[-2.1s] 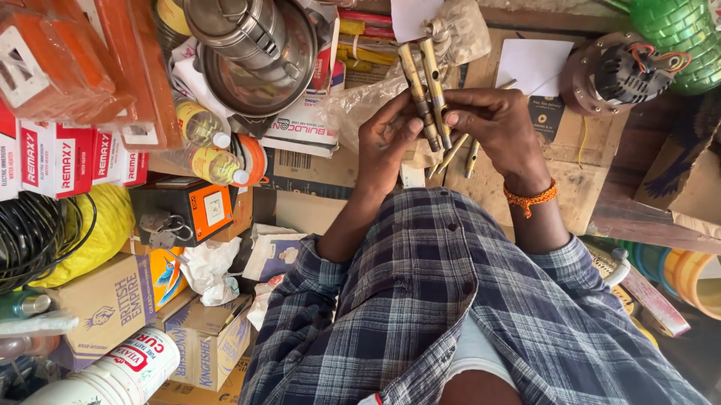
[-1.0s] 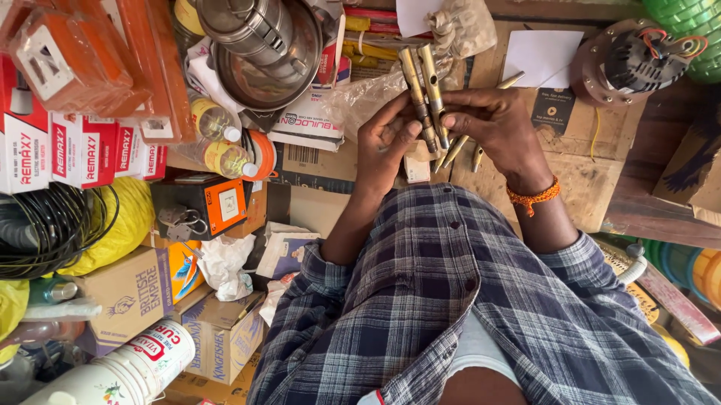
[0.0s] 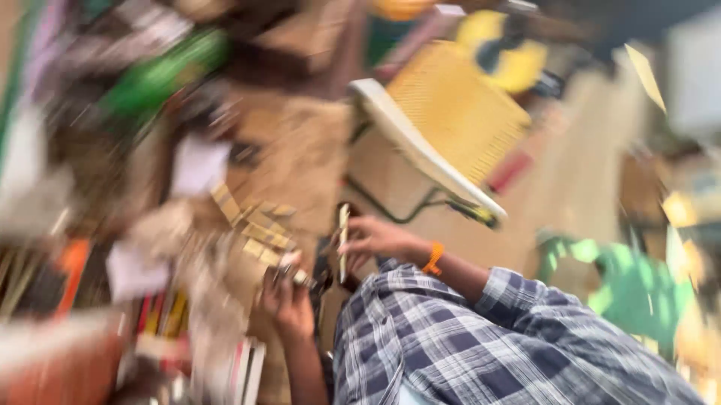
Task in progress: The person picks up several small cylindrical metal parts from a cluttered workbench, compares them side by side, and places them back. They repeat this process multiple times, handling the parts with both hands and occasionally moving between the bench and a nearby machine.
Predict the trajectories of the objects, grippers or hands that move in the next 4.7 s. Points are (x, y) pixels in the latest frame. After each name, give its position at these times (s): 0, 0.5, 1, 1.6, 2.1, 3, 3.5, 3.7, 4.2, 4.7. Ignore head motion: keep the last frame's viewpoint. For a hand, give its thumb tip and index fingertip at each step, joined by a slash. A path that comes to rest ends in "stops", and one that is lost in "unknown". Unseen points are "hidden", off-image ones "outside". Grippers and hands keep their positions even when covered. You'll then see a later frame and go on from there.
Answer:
worn metal shaft with dark band: (288, 268) (406, 198) (621, 184) outside outside outside outside outside outside outside
shiny brass-coloured metal shaft: (342, 242) (474, 248) (683, 214) outside outside outside outside outside outside outside
left hand: (287, 278)/(279, 260) (404, 216)/(404, 195) (617, 191)/(617, 179) outside outside outside outside outside outside outside
right hand: (340, 251)/(333, 244) (477, 252)/(464, 242) (692, 216)/(673, 211) outside outside outside outside outside outside outside

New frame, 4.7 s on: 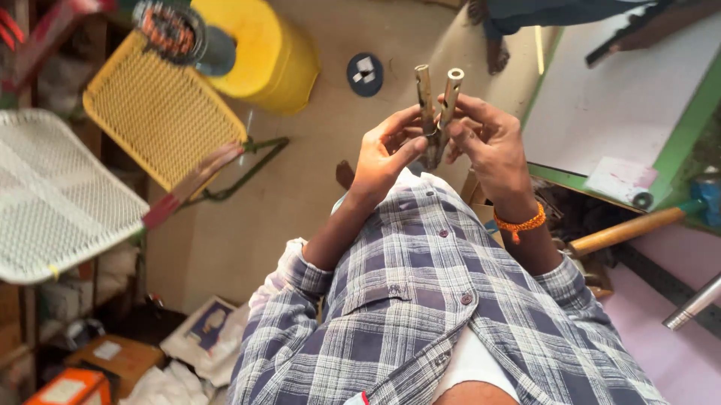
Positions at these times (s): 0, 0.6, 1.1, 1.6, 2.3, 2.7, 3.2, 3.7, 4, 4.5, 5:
worn metal shaft with dark band: (427, 113) (335, 150) (335, 147) (331, 149) (321, 157) (312, 161) (309, 159) (311, 155) (312, 154) (312, 149) (322, 141)
shiny brass-coloured metal shaft: (446, 115) (345, 149) (340, 146) (337, 145) (334, 154) (325, 158) (318, 157) (318, 153) (321, 152) (323, 146) (330, 140)
left hand: (421, 146)/(423, 110) (331, 177)/(334, 141) (331, 173)/(336, 137) (331, 173)/(332, 139) (322, 182)/(323, 148) (312, 187)/(315, 151) (310, 186)/(310, 149) (314, 181)/(311, 144) (312, 181)/(312, 144) (312, 174)/(311, 137) (320, 164)/(320, 131)
right hand: (448, 128)/(444, 101) (346, 159)/(346, 135) (349, 165)/(346, 135) (345, 163)/(344, 143) (347, 168)/(337, 152) (342, 170)/(329, 155) (332, 171)/(327, 153) (332, 169)/(328, 151) (335, 166)/(329, 150) (338, 158)/(330, 143) (346, 153)/(339, 137)

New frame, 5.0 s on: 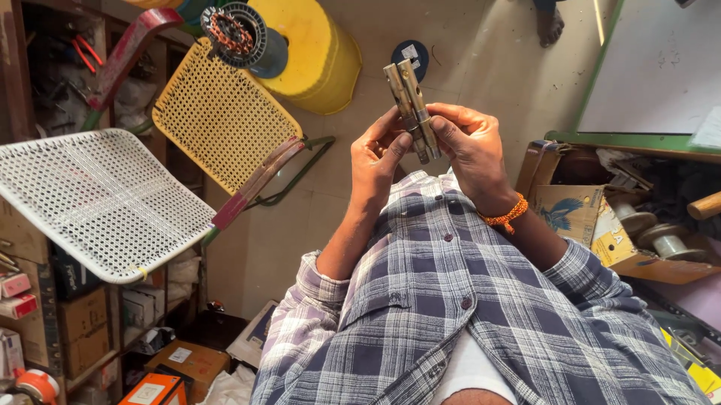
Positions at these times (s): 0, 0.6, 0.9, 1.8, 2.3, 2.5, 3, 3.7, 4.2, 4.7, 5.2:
shiny brass-coloured metal shaft: (419, 109) (429, 103) (431, 102) (421, 109) (423, 108) (423, 110) (423, 108) (425, 106) (424, 108) (423, 113) (435, 101)
left hand: (407, 137)/(403, 104) (417, 129)/(411, 97) (418, 129)/(413, 97) (407, 138)/(404, 105) (408, 137)/(406, 103) (409, 138)/(407, 104) (408, 138)/(405, 102) (411, 135)/(406, 101) (411, 138)/(404, 104) (416, 149)/(405, 113) (437, 139)/(414, 103)
right hand: (440, 120)/(427, 106) (448, 114)/(436, 101) (448, 111)/(439, 101) (439, 120)/(427, 108) (438, 123)/(431, 106) (438, 125)/(432, 107) (438, 125)/(431, 106) (442, 117)/(430, 103) (439, 125)/(430, 105) (447, 128)/(426, 112) (461, 111)/(440, 97)

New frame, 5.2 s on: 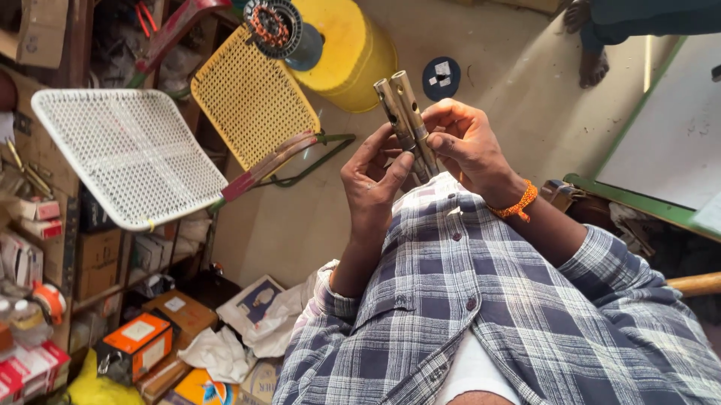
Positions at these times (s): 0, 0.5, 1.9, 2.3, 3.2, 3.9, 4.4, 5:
worn metal shaft with dark band: (400, 129) (411, 134) (423, 153) (419, 151) stops
shiny brass-coloured metal shaft: (416, 123) (423, 125) (436, 141) (432, 139) (435, 136) stops
left hand: (411, 159)/(396, 121) (424, 160)/(403, 127) (438, 178)/(412, 148) (432, 174)/(408, 145) (435, 172)/(411, 142) unknown
right hand: (436, 137)/(424, 120) (449, 132)/(427, 120) (462, 146)/(438, 135) (458, 146)/(437, 132) (459, 144)/(439, 129) stops

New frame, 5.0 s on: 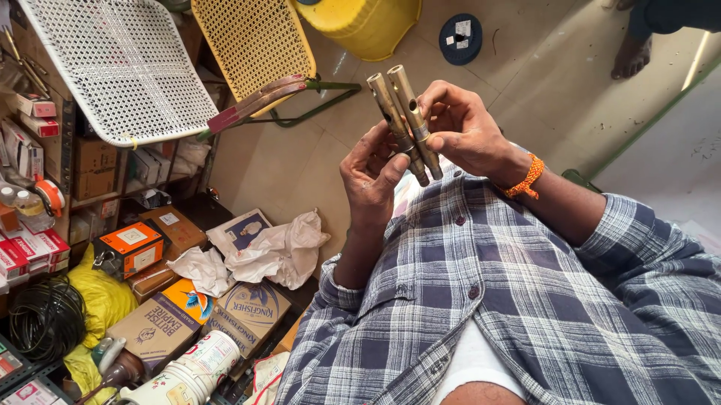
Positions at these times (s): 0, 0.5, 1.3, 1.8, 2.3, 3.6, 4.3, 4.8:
worn metal shaft with dark band: (399, 129) (411, 126) (416, 123) (414, 115) (417, 119) (417, 111) (432, 114) (435, 102)
shiny brass-coloured metal shaft: (416, 121) (428, 117) (432, 115) (433, 107) (436, 111) (435, 104) (457, 76) (444, 48)
left hand: (403, 160)/(392, 118) (417, 156)/(405, 114) (422, 153)/(410, 111) (420, 148)/(408, 105) (423, 149)/(412, 107) (422, 144)/(412, 100) (426, 138)/(433, 98) (432, 126)/(429, 87)
right hand: (434, 142)/(425, 114) (447, 138)/(436, 109) (451, 137)/(442, 106) (450, 131)/(442, 98) (453, 133)/(446, 103) (454, 127)/(445, 97) (478, 88)/(462, 65) (449, 65)/(427, 54)

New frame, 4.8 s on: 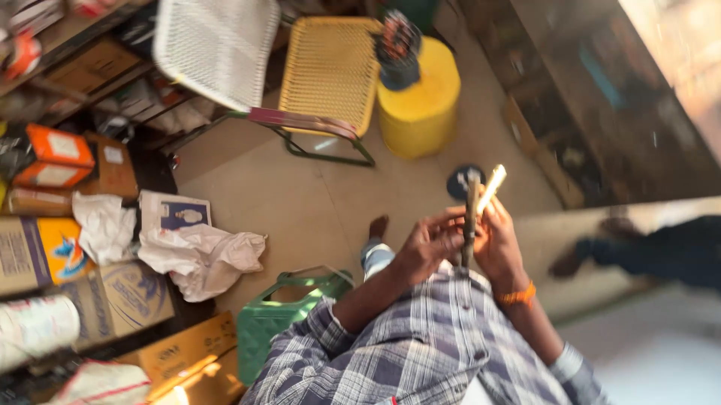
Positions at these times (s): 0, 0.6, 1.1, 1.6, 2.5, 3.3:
worn metal shaft with dark band: (470, 223) (335, 166) (207, 182) (119, 185) (27, 1) outside
shiny brass-coloured metal shaft: (489, 194) (372, 158) (256, 171) (157, 161) (148, 8) outside
left hand: (459, 237)/(470, 211) (330, 181)/(337, 157) (203, 194)/(208, 175) (122, 190)/(119, 180) (23, 6)/outside outside
right hand: (487, 206)/(474, 189) (375, 168)/(364, 164) (257, 170)/(255, 176) (154, 159)/(158, 168) (144, 12)/(150, 11) outside

